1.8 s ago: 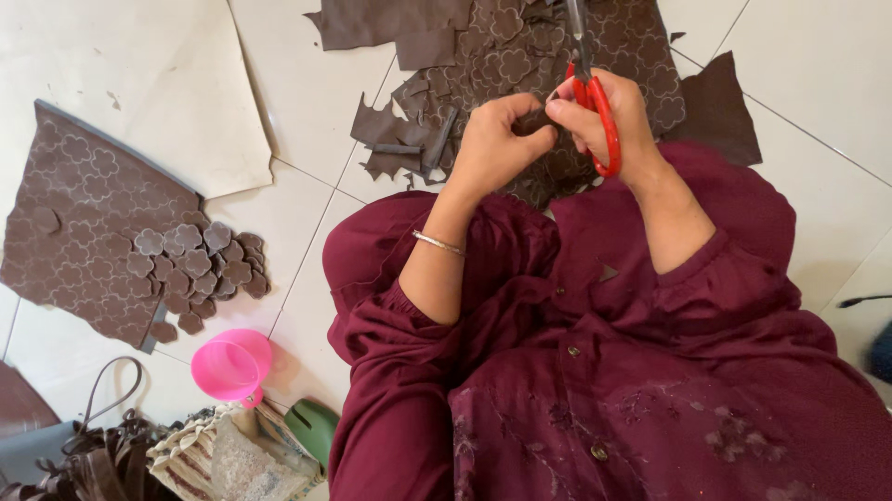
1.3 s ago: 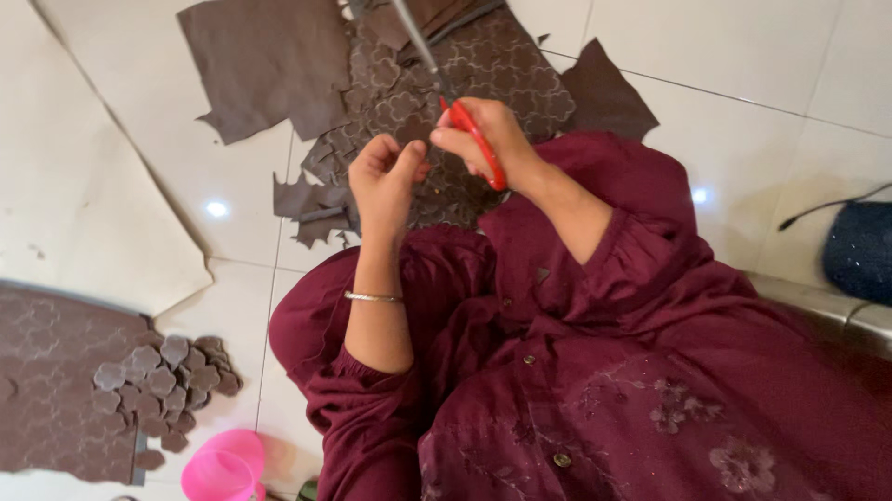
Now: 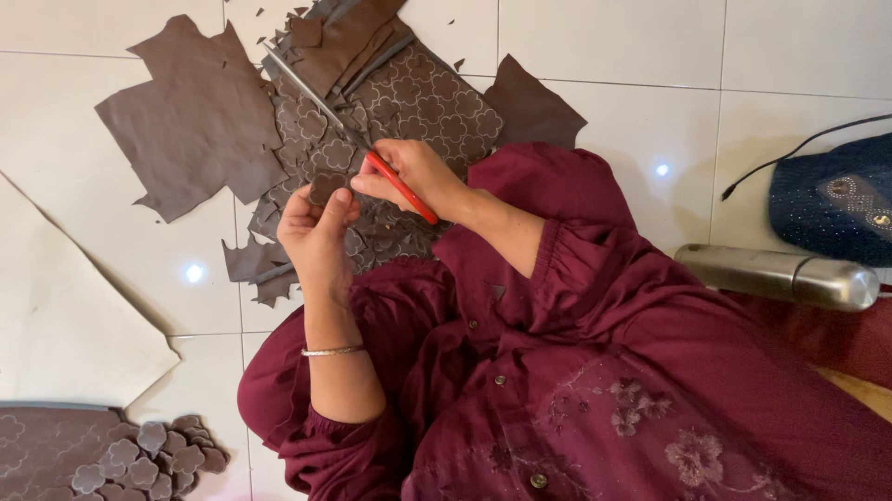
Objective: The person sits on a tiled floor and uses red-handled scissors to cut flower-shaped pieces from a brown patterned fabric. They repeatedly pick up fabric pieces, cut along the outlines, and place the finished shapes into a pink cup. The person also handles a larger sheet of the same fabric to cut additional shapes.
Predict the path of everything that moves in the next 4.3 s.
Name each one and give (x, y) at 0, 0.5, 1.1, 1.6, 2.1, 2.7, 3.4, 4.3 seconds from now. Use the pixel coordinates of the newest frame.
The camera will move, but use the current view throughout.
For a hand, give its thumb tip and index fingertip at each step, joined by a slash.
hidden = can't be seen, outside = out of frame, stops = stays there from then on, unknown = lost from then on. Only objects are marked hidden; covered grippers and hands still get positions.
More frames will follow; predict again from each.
red-handled scissors: (361, 145) (363, 169) (355, 194) (349, 200) (349, 199) (356, 182) (352, 183) (364, 162)
brown flower-shaped fabric piece: (329, 188) (312, 172) (294, 185) (281, 191) (284, 189) (315, 169) (321, 159) (326, 162)
left hand: (341, 192)/(331, 183) (323, 171)/(314, 169) (310, 184)/(297, 184) (296, 191)/(281, 190) (298, 191)/(284, 189) (325, 170)/(313, 165) (331, 160)/(320, 152) (336, 163)/(326, 150)
right hand: (356, 184)/(369, 180) (377, 186)/(383, 194) (364, 230)/(376, 217) (349, 239)/(384, 221) (351, 236)/(386, 220) (375, 203)/(382, 205) (385, 192)/(400, 203) (389, 183)/(393, 177)

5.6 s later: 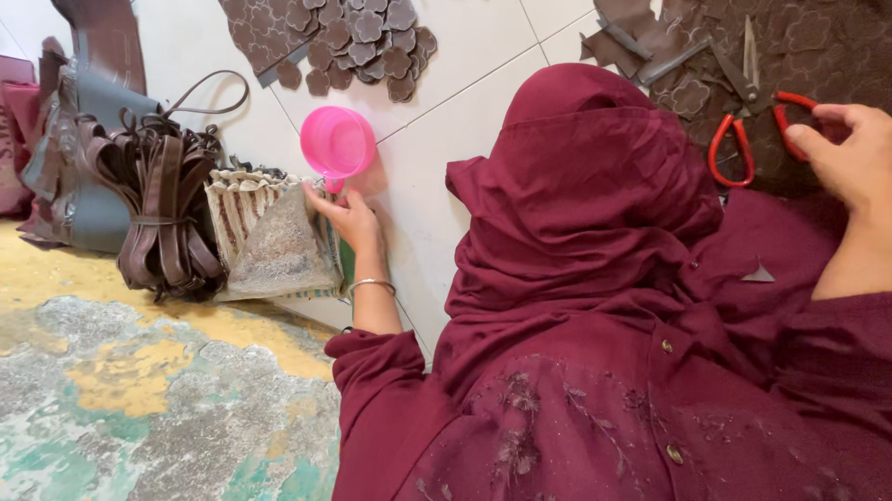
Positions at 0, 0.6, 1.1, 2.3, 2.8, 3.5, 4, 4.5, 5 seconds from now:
red-handled scissors: (757, 103) (778, 120) (778, 120) (778, 120) (778, 120) (778, 120) (778, 120) (778, 120) (745, 114)
pink plastic cup: (337, 143) (321, 107) (729, 90) outside outside outside outside hidden hidden
brown flower-shaped fabric piece: hidden (336, 181) hidden outside (831, 322) (846, 333) (857, 341) (784, 83) (746, 36)
left hand: (349, 182)/(308, 177) (316, 142)/(324, 149) (615, 110)/(612, 119) outside (877, 331)/outside (861, 346)/(888, 335) outside (821, 37)/(822, 45) (747, 25)/outside
right hand: (782, 127)/(812, 104) (737, 174)/(757, 143) (718, 257)/outside outside outside outside outside outside (716, 145)/(764, 97)

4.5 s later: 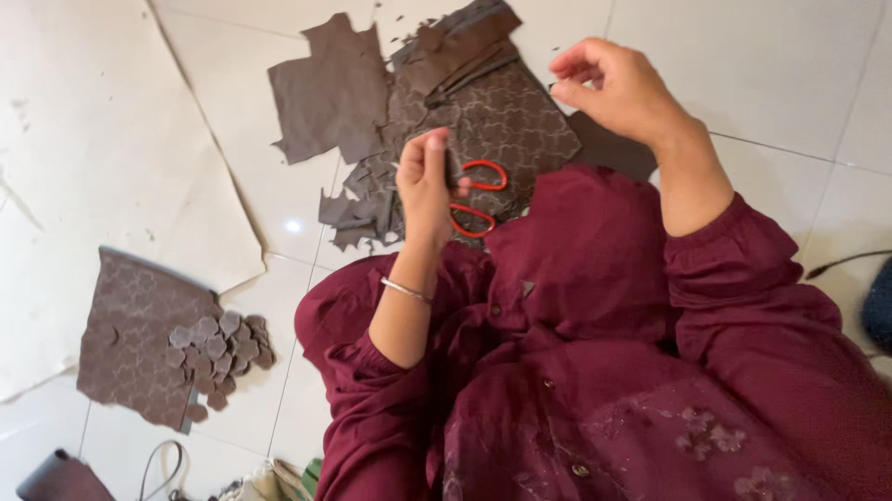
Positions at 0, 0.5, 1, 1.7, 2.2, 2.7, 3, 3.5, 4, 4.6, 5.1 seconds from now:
red-handled scissors: (453, 193) (460, 187) (465, 182) (420, 162) (419, 165) (416, 165) (417, 167) (439, 160) (462, 127) (445, 165) (438, 171)
brown flower-shaped fabric piece: (452, 164) (421, 155) (414, 148) (423, 147) (421, 148) (423, 148) (424, 148) (425, 147) (460, 145) (434, 145) (435, 146)
left hand: (435, 138)/(447, 135) (413, 153)/(402, 127) (406, 143)/(399, 129) (426, 147)/(432, 146) (424, 149)/(429, 148) (426, 149)/(431, 146) (427, 149)/(432, 147) (427, 149)/(434, 146) (445, 151)/(457, 141) (440, 152)/(437, 149) (443, 150)/(439, 145)
right hand: (558, 88)/(557, 70) (490, 196)/(478, 157) (493, 190)/(506, 169) (468, 196)/(463, 177) (476, 195)/(463, 179) (474, 186)/(469, 186) (477, 179)/(474, 188) (488, 170)/(493, 181) (478, 157)/(486, 143) (467, 185)/(475, 175) (464, 190)/(469, 185)

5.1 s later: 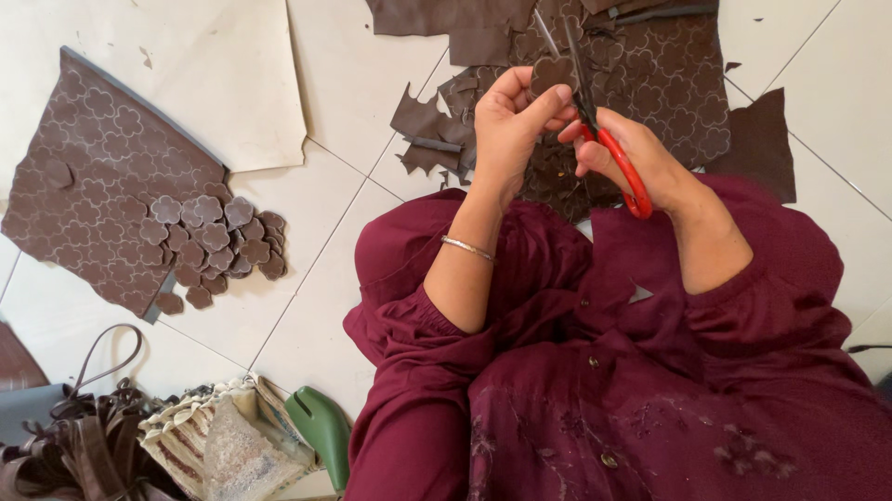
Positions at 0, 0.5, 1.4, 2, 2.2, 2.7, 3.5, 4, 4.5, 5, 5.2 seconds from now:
red-handled scissors: (591, 120) (589, 117) (588, 119) (585, 113) (589, 116) (598, 116) (630, 90) (676, 47) (766, 26) (797, 26) (770, 30)
brown flower-shaped fabric piece: (553, 77) (553, 77) (551, 81) (547, 80) (547, 80) (546, 80) (563, 83) (440, 68) hidden hidden hidden
left hand: (563, 87)/(556, 77) (561, 85)/(558, 78) (559, 81)/(553, 88) (555, 80)/(554, 82) (554, 80)/(554, 80) (552, 80)/(552, 82) (560, 101)/(557, 78) (430, 78)/(427, 51) (190, 225)/(135, 219) (570, 64)/(562, 8) (555, 64)/(560, 40)
right hand: (579, 147)/(568, 138) (593, 142)/(566, 145) (598, 139)/(568, 155) (597, 137)/(575, 158) (601, 140)/(583, 160) (608, 139)/(598, 163) (603, 112)/(601, 107) (641, 72)/(638, 84) (743, 15)/(729, 34) (770, 19)/(759, 35) (746, 21)/(734, 41)

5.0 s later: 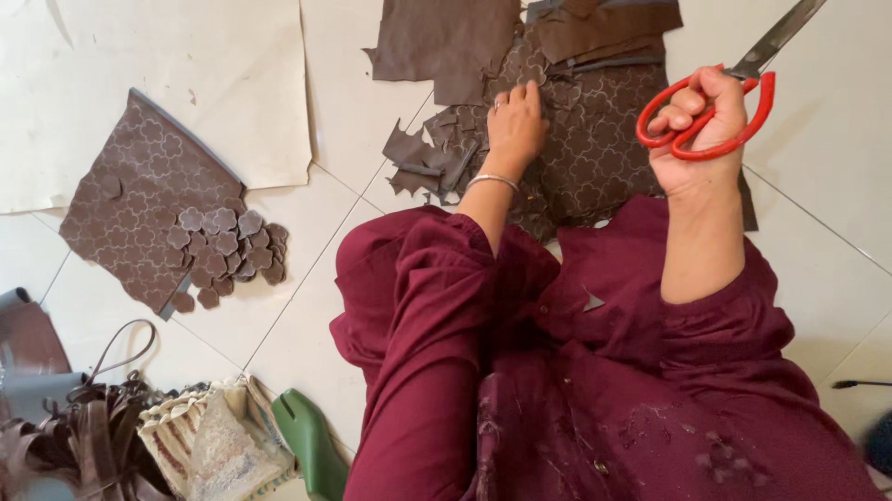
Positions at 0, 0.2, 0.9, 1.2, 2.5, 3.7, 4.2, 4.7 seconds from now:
red-handled scissors: (736, 77) (710, 79) (551, 141) (551, 147) (553, 154) (555, 163) (548, 161) (550, 157)
brown flower-shaped fabric piece: hidden hidden (501, 113) (510, 124) stops
left hand: (548, 110)/(538, 65) (535, 110)/(538, 90) (511, 122)/(509, 116) (524, 135)/(522, 131) (525, 130)/(526, 133) (528, 142)/(524, 148) (524, 134)/(522, 139) (527, 132)/(523, 136)
right hand: (711, 71)/(706, 85) (689, 73)/(681, 89) (541, 171)/(542, 161) (541, 182)/(542, 167) (569, 180)/(561, 193) (568, 187)/(559, 200) (563, 187)/(556, 199) (564, 182)/(562, 197)

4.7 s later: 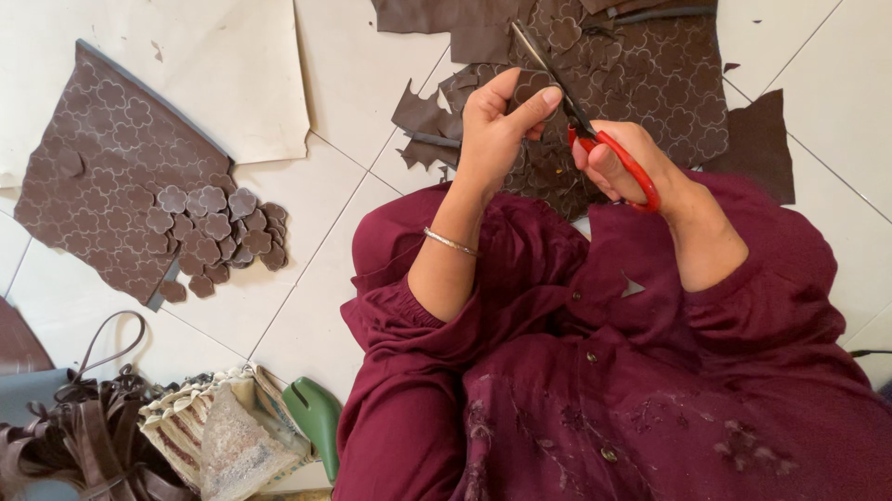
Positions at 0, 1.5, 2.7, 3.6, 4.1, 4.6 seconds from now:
brown flower-shaped fabric piece: (534, 89) (535, 90) (532, 87) (532, 85) (536, 100) (534, 107)
right hand: (600, 152)/(586, 167) (581, 160)/(565, 145) (593, 156)/(574, 159) (591, 151)/(573, 142) (592, 162)/(574, 154) (613, 164)/(566, 165)

